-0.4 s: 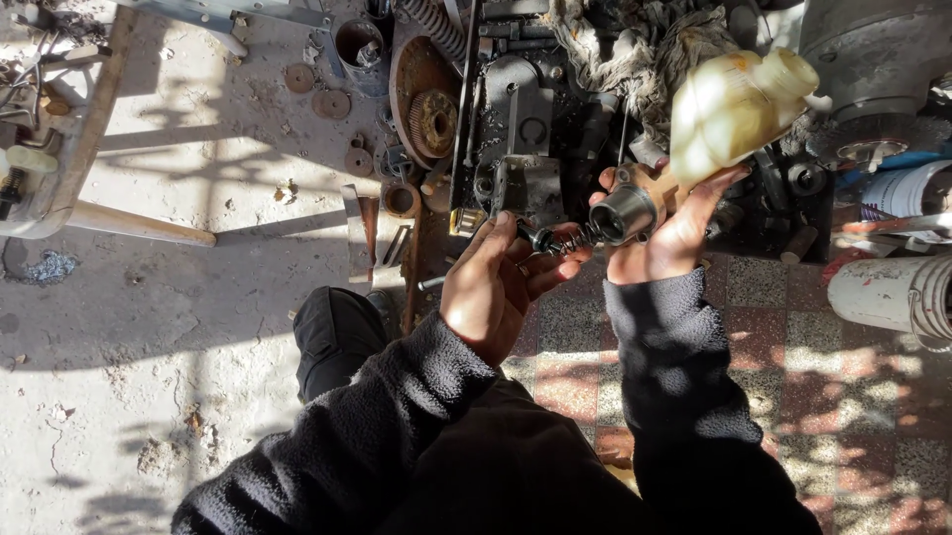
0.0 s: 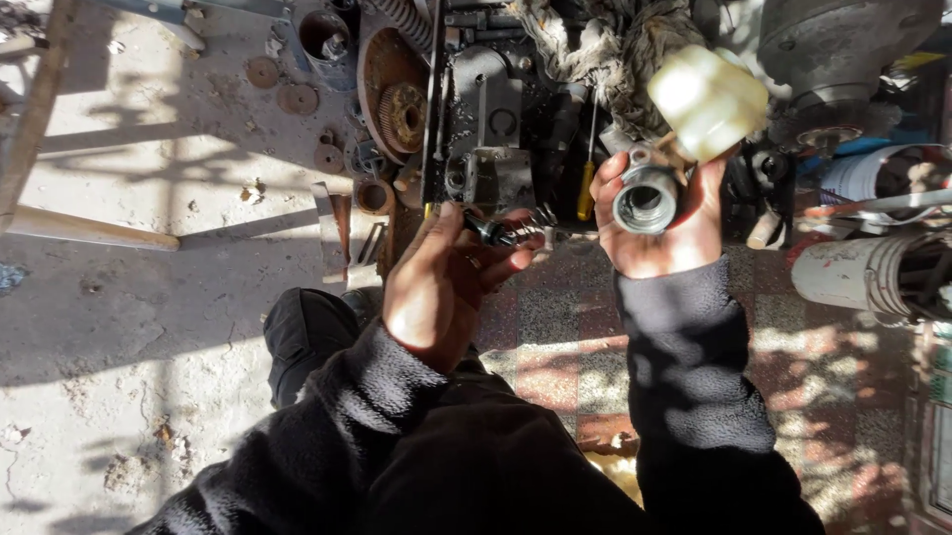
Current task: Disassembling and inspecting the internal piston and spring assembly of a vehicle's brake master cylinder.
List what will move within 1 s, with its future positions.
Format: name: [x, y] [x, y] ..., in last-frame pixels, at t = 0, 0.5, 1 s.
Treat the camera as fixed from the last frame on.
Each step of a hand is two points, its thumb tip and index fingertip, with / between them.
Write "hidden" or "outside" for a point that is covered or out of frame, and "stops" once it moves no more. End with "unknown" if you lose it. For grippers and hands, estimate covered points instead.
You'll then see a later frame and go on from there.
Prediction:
brake master cylinder with plastic reservoir: [684, 141] [699, 121] [679, 122]
piston and spring assembly: [503, 232] [496, 222] [455, 219]
left hand: [444, 201]/[485, 211] [440, 189]/[478, 196] [399, 194]/[430, 213]
right hand: [731, 143]/[645, 150] [731, 120]/[681, 132] [711, 129]/[661, 146]

